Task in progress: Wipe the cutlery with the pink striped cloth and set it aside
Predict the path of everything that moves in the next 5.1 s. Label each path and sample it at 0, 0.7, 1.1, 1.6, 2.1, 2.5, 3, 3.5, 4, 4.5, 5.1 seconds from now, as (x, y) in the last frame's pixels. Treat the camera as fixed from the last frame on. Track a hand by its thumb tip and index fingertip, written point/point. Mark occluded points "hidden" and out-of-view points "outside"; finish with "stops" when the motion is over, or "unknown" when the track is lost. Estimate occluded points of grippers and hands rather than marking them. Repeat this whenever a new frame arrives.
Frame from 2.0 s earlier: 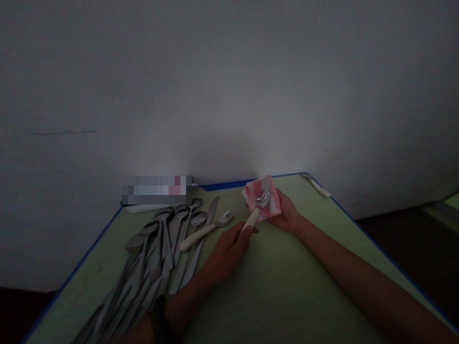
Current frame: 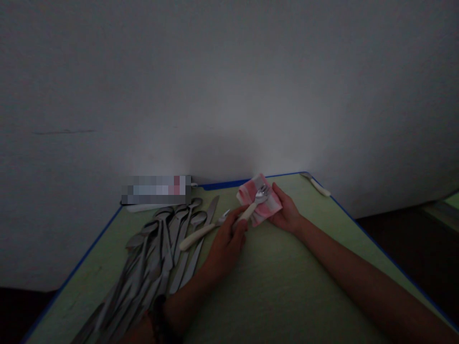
left hand: (245, 220)/(248, 209) (245, 221)/(246, 209) (242, 223)/(246, 207) (251, 226)/(250, 210) (249, 221)/(254, 231) (252, 223)/(252, 237) (254, 225)/(256, 242) (252, 224)/(255, 240) (248, 222)/(253, 234) (248, 221)/(248, 223) (243, 222)/(245, 216)
right hand: (271, 185)/(255, 189) (270, 185)/(256, 189) (273, 185)/(261, 187) (269, 187)/(257, 190) (266, 189)/(254, 193) (266, 189)/(255, 193) (261, 192)/(251, 200) (266, 188)/(254, 192) (269, 186)/(261, 188) (261, 193)/(256, 196) (266, 188)/(258, 192)

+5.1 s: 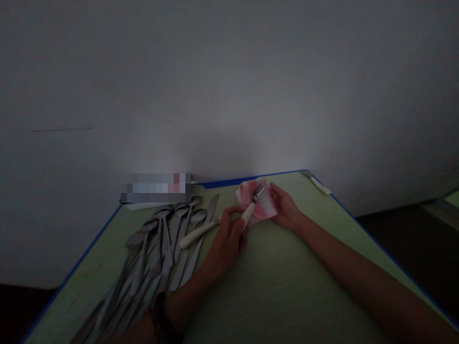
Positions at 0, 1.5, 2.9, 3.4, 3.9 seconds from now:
fork with cream handle: (250, 209) (254, 215) (255, 211) (258, 210) (263, 211)
pink striped cloth: (257, 201) (258, 205) (255, 206) (255, 209) (255, 211)
left hand: (243, 220)/(245, 214) (252, 227)/(253, 219) (248, 223)/(247, 212) (246, 220)/(246, 216) (256, 228)/(248, 224)
right hand: (266, 186)/(258, 190) (263, 189)/(258, 195) (270, 183)/(256, 196) (258, 200)/(252, 200) (256, 208)/(253, 207)

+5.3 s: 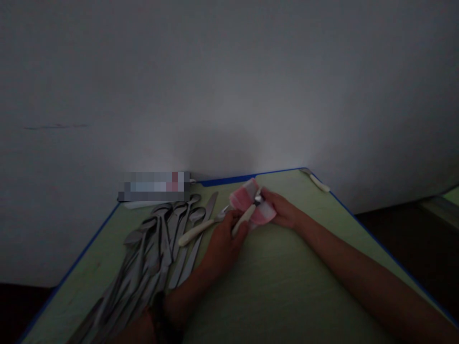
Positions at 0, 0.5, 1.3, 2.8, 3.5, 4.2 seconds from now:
pink striped cloth: (252, 203) (258, 201) (261, 205) stops
left hand: (245, 222)/(247, 217) (243, 220)/(245, 215) (250, 232)/(251, 225) (256, 238)/(253, 223) (251, 227)/(250, 225) (249, 225)/(249, 235)
right hand: (262, 190)/(253, 195) (269, 182)/(254, 189) (261, 187)/(256, 196) (260, 188)/(253, 197) (264, 184)/(259, 194) (259, 189)/(251, 192)

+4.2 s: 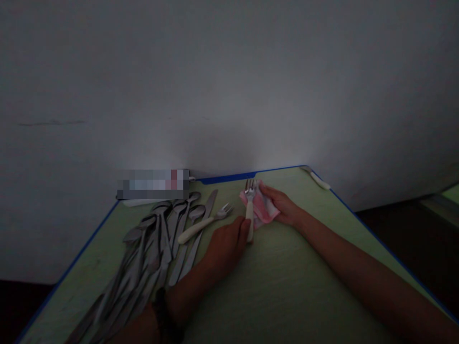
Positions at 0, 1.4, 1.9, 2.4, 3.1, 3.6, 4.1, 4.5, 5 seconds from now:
pink striped cloth: (260, 204) (255, 196) (254, 195) (254, 194) (259, 187) (263, 191) (255, 192) (256, 196) (255, 196)
left hand: (249, 223)/(249, 232) (249, 222)/(245, 211) (249, 223)/(248, 215) (245, 215)/(242, 205) (246, 217)/(249, 202) unknown
right hand: (259, 186)/(251, 189) (265, 187)/(257, 187) (260, 193)/(254, 190) (262, 186)/(254, 185) (270, 179)/(261, 181) (269, 184)/(257, 174) (260, 190)/(255, 189) (257, 193)/(253, 194) (256, 197)/(254, 192)

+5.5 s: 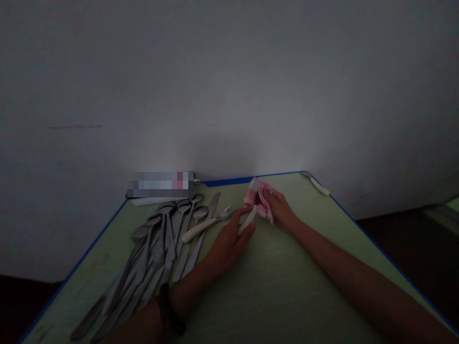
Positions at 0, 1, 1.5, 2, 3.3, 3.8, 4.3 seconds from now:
fork with cream handle: (252, 214) (253, 211) (252, 206) (251, 206) (251, 217) (251, 215) (258, 205)
pink striped cloth: (259, 199) (259, 200) (261, 196) (261, 196) (262, 200) (262, 199) (267, 193)
left hand: (253, 225)/(252, 211) (255, 225)/(258, 226) (245, 217)/(251, 213) (247, 220)/(248, 208) (249, 230)/(254, 219) (249, 226)/(253, 216) (249, 221)/(255, 210)
right hand: (264, 189)/(256, 193) (267, 206)/(260, 199) (268, 196)/(262, 190) (268, 186)/(263, 187) (262, 197)/(256, 195) (260, 195)/(255, 192) (267, 186)/(264, 187)

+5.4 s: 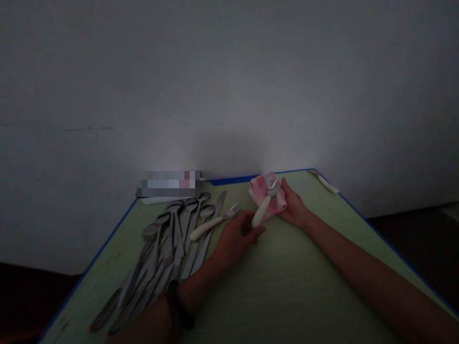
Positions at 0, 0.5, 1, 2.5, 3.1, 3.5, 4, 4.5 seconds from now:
fork with cream handle: (265, 204) (265, 204) (266, 203) (259, 196) (254, 193) (264, 199) (264, 203) (264, 206)
left hand: (263, 227)/(260, 220) (263, 227)/(267, 223) (263, 227)/(266, 226) (246, 211)/(248, 201) (242, 209)/(242, 201) (257, 221)/(254, 217) (257, 220)/(255, 216) (259, 224)/(258, 217)
right hand: (279, 178)/(265, 183) (268, 192)/(264, 194) (266, 202)/(262, 196) (270, 190)/(262, 194) (271, 196)/(265, 194) (270, 192)/(266, 192) (277, 183)/(272, 187) (271, 190)/(268, 192)

